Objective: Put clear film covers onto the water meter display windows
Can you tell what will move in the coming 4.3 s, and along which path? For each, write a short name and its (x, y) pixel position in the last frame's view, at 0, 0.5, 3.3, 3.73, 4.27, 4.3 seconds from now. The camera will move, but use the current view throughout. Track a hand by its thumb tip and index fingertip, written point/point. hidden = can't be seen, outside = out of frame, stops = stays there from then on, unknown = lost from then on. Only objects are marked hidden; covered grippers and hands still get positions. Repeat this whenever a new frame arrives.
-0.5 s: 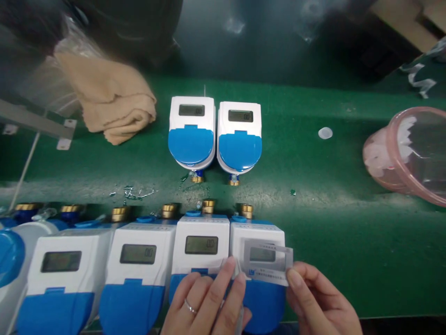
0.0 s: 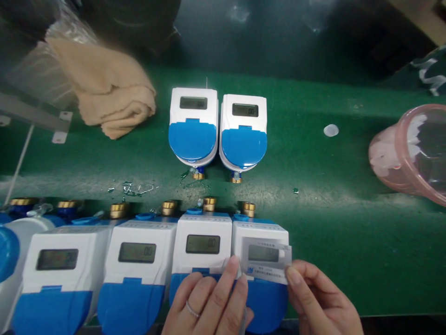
stack of clear film covers: (240, 312) hidden outside outside outside outside
clear film cover with grey border: (266, 260) (265, 259) outside stops
left hand: (240, 302)/(242, 280) (242, 298)/(243, 283) outside unknown
right hand: (287, 276)/(283, 277) (286, 274)/(283, 276) outside/(440, 251) (199, 236)/(213, 213) outside outside

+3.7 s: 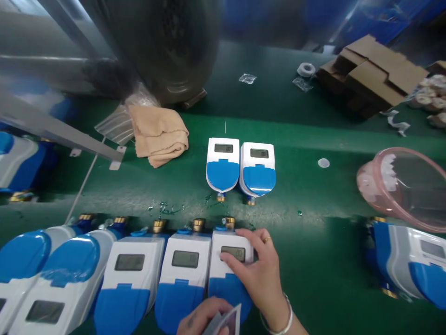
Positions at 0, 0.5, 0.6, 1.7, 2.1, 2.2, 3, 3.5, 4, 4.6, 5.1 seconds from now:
stack of clear film covers: outside (206, 334) outside hidden hidden hidden hidden hidden outside outside outside
right hand: (229, 248)/(238, 230) (239, 331)/(224, 304) (240, 332)/(226, 305) unknown

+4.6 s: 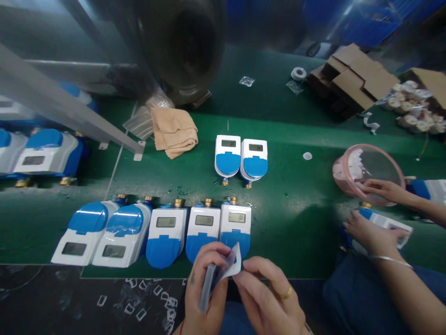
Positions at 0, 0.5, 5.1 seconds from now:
stack of clear film covers: (208, 287) (204, 280) (229, 253)
clear film cover with grey border: (231, 263) (222, 280) (238, 219)
left hand: (221, 268)/(224, 267) (223, 263)/(219, 267) (225, 243)/(226, 244)
right hand: (248, 282)/(235, 280) (227, 285)/(228, 292) (241, 217)/(251, 202)

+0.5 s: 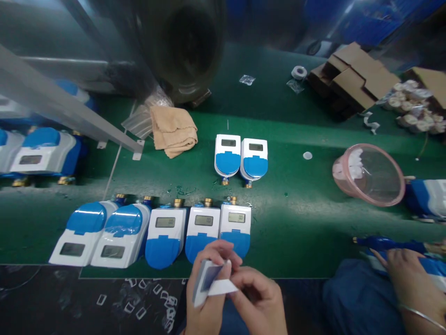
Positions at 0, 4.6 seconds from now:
stack of clear film covers: (205, 282) (229, 254)
clear film cover with grey border: (223, 282) (238, 220)
left hand: (224, 264)/(220, 269) (226, 244)/(227, 245)
right hand: (228, 287)/(229, 294) (242, 218)/(252, 203)

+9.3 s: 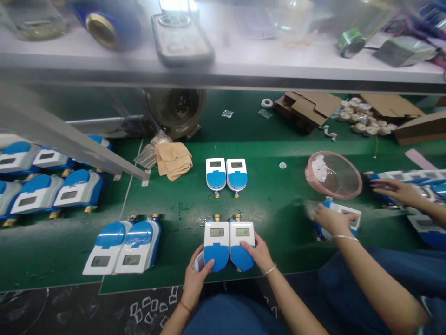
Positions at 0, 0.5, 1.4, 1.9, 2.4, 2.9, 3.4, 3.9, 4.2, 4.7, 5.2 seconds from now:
stack of clear film covers: (199, 262) (203, 291) (259, 301) (291, 307) (294, 316) (298, 329) outside outside outside (265, 329) (225, 330)
clear film cover with grey border: hidden hidden hidden outside outside hidden hidden hidden hidden (297, 300) (257, 316)
left hand: (211, 256)/(205, 246) (211, 282)/(210, 280) (287, 308)/(277, 294) (322, 328)/(306, 308) unknown
right hand: (243, 236)/(244, 231) (226, 279)/(227, 256) (285, 304)/(287, 281) (325, 318)/(320, 286) (364, 332)/(346, 302) (340, 317)/(339, 306) outside outside outside (305, 325)/(296, 321) outside/(280, 323)

